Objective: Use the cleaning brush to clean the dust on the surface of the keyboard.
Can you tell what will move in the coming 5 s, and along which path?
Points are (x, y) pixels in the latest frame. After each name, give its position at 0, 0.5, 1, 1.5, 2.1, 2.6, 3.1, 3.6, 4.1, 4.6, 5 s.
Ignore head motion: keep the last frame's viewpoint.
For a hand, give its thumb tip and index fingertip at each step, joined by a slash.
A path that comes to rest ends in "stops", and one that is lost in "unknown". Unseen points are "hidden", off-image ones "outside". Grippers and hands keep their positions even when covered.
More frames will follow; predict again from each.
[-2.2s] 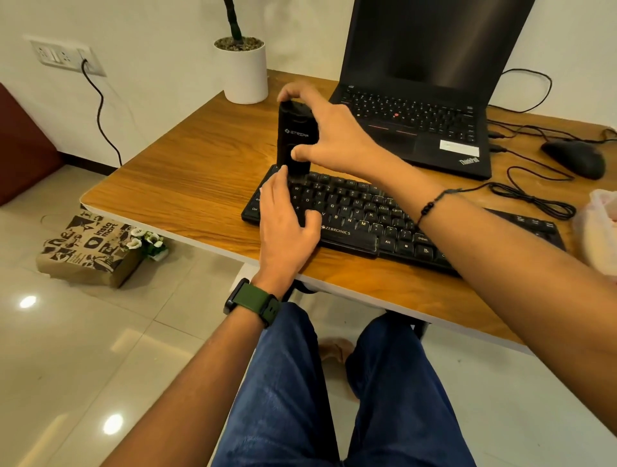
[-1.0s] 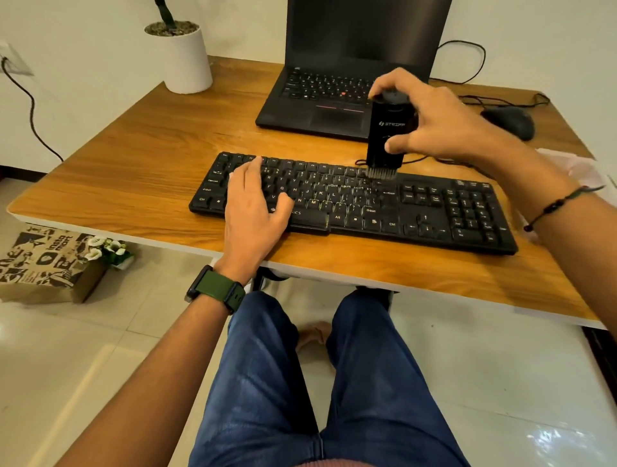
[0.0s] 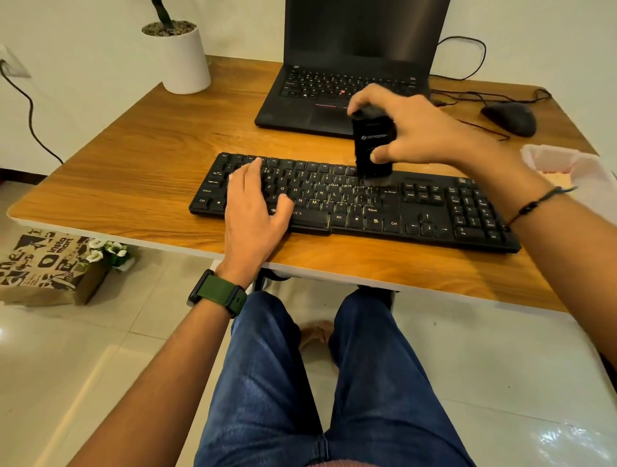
black cleaning brush: (372, 146) (286, 144) (378, 151) (279, 128) (397, 152) (316, 148) (405, 160) (283, 157) (387, 167) (310, 164) (384, 166)
left hand: (283, 190)/(256, 155) (279, 190)/(252, 153) (280, 190)/(253, 153) (277, 190)/(247, 152) (279, 190)/(252, 152) (281, 193)/(254, 154) (286, 196)/(259, 156) (286, 203)/(261, 157) stops
right hand: (373, 158)/(352, 111) (288, 153)/(269, 106) (379, 156)/(350, 113) (280, 141)/(268, 88) (399, 162)/(377, 113) (318, 160)/(302, 107) (406, 169)/(381, 118) (284, 166)/(267, 111) (388, 175)/(372, 120) (308, 172)/(293, 119) (382, 176)/(364, 121)

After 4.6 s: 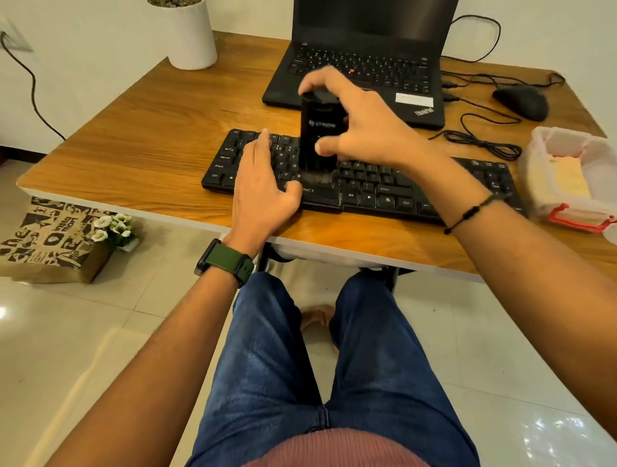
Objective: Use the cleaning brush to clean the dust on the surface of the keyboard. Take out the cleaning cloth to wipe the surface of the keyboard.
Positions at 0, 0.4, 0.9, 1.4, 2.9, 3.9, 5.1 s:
black cleaning brush: (319, 138) (394, 141) (316, 136) (403, 142) (359, 142) (465, 240) (456, 251)
left hand: (292, 177)/(263, 125) (293, 177)/(264, 127) (292, 177)/(264, 128) (289, 176)/(263, 128) (303, 173)/(284, 129) (451, 261)/(449, 218) (569, 186)/(547, 161)
right hand: (317, 146)/(303, 90) (391, 152)/(375, 95) (313, 147)/(302, 89) (404, 153)/(382, 96) (355, 145)/(378, 101) (488, 264)/(500, 225) (601, 160)/(612, 148)

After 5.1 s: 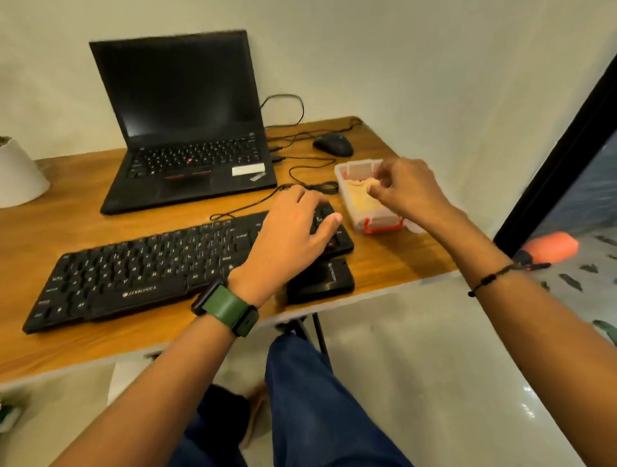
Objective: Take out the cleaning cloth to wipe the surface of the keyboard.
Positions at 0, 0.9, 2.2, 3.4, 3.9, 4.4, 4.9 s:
yellow cleaning cloth: (364, 196) (358, 195) (197, 187) (45, 263) (52, 232) (92, 233) (118, 246)
left hand: (340, 213)/(326, 198) (349, 172)/(361, 163) (174, 173)/(188, 167) (128, 303)/(52, 271) (125, 301)/(50, 272) (125, 302)/(53, 275) (125, 301)/(55, 277)
right hand: (366, 183)/(372, 172) (360, 196)/(355, 185) (210, 187)/(190, 168) (65, 248)/(47, 247) (74, 217)/(47, 219) (101, 214)/(70, 221) (153, 230)/(119, 245)

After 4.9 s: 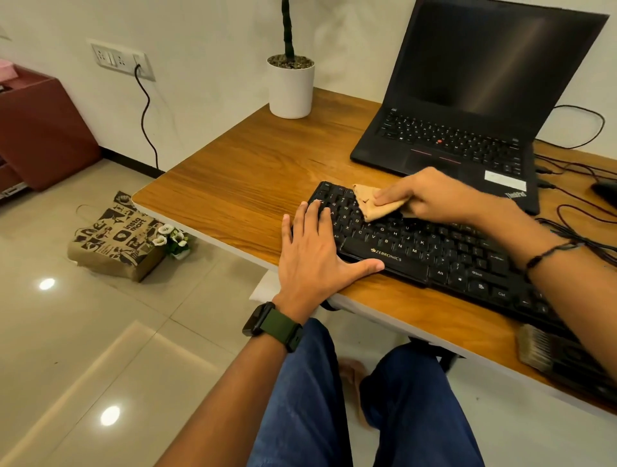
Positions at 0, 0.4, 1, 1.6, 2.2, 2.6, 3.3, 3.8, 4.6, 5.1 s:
yellow cleaning cloth: (376, 201) (358, 197) (383, 200) (408, 209) (411, 215) (428, 217) (463, 227) (454, 226) (426, 204) (333, 173)
left hand: (385, 262)/(324, 201) (386, 263)/(325, 201) (387, 262)/(326, 202) (386, 262)/(326, 203) (389, 265)/(328, 203) (383, 262)/(329, 202) (384, 261)/(328, 202) (384, 262)/(327, 203) (383, 261)/(327, 202) (373, 258)/(314, 193)
right hand: (409, 202)/(373, 199) (391, 200)/(357, 191) (419, 206)/(380, 194) (443, 215)/(407, 201) (447, 221)/(408, 205) (461, 221)/(426, 207) (494, 238)/(459, 222) (483, 231)/(453, 219) (433, 221)/(438, 217) (351, 172)/(343, 166)

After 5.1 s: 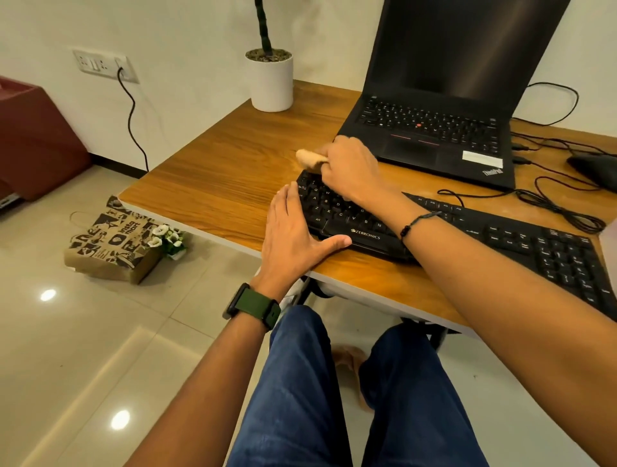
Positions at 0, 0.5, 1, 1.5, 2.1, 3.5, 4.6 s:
yellow cleaning cloth: (312, 161) (308, 161) (308, 175) (320, 168) (339, 169) (311, 176) (358, 171)
left hand: (353, 239)/(294, 180) (332, 230)/(272, 174) (329, 228)/(268, 175) (328, 227)/(268, 174) (330, 226)/(269, 174) (329, 223)/(271, 173) (345, 234)/(294, 174)
right hand: (330, 158)/(323, 153) (318, 161)/(304, 155) (314, 169)/(296, 162) (328, 160)/(306, 151) (350, 157)/(330, 147) (324, 189)/(303, 175) (374, 170)/(351, 158)

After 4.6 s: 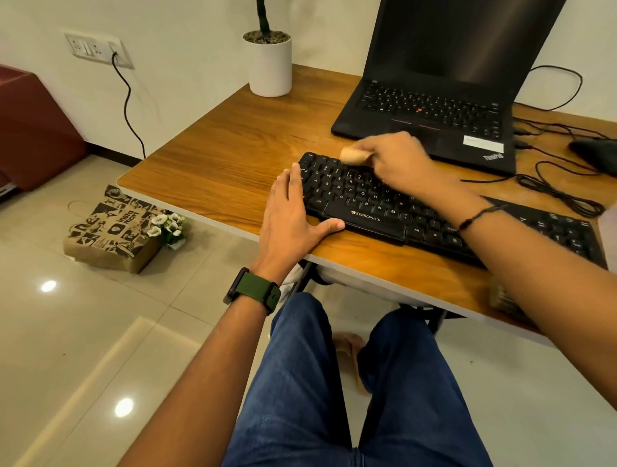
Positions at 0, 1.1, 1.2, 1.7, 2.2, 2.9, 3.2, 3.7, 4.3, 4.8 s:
yellow cleaning cloth: (358, 156) (360, 208) (389, 176) (374, 208) (381, 206) (402, 226) (414, 178) (447, 193) (450, 228) (475, 207)
left hand: (345, 219)/(293, 159) (340, 216)/(291, 160) (348, 216)/(297, 162) (384, 232)/(338, 174) (391, 235)/(341, 174) (387, 233)/(340, 173) (392, 235)/(340, 175) (408, 241)/(362, 173) (449, 254)/(404, 184) (479, 261)/(437, 185)
right hand: (374, 154)/(351, 143) (376, 201)/(348, 186) (406, 162)/(376, 145) (395, 216)/(368, 197) (397, 222)/(374, 205) (424, 242)/(396, 225) (437, 179)/(412, 162) (461, 184)/(441, 157) (480, 237)/(447, 215) (493, 224)/(464, 204)

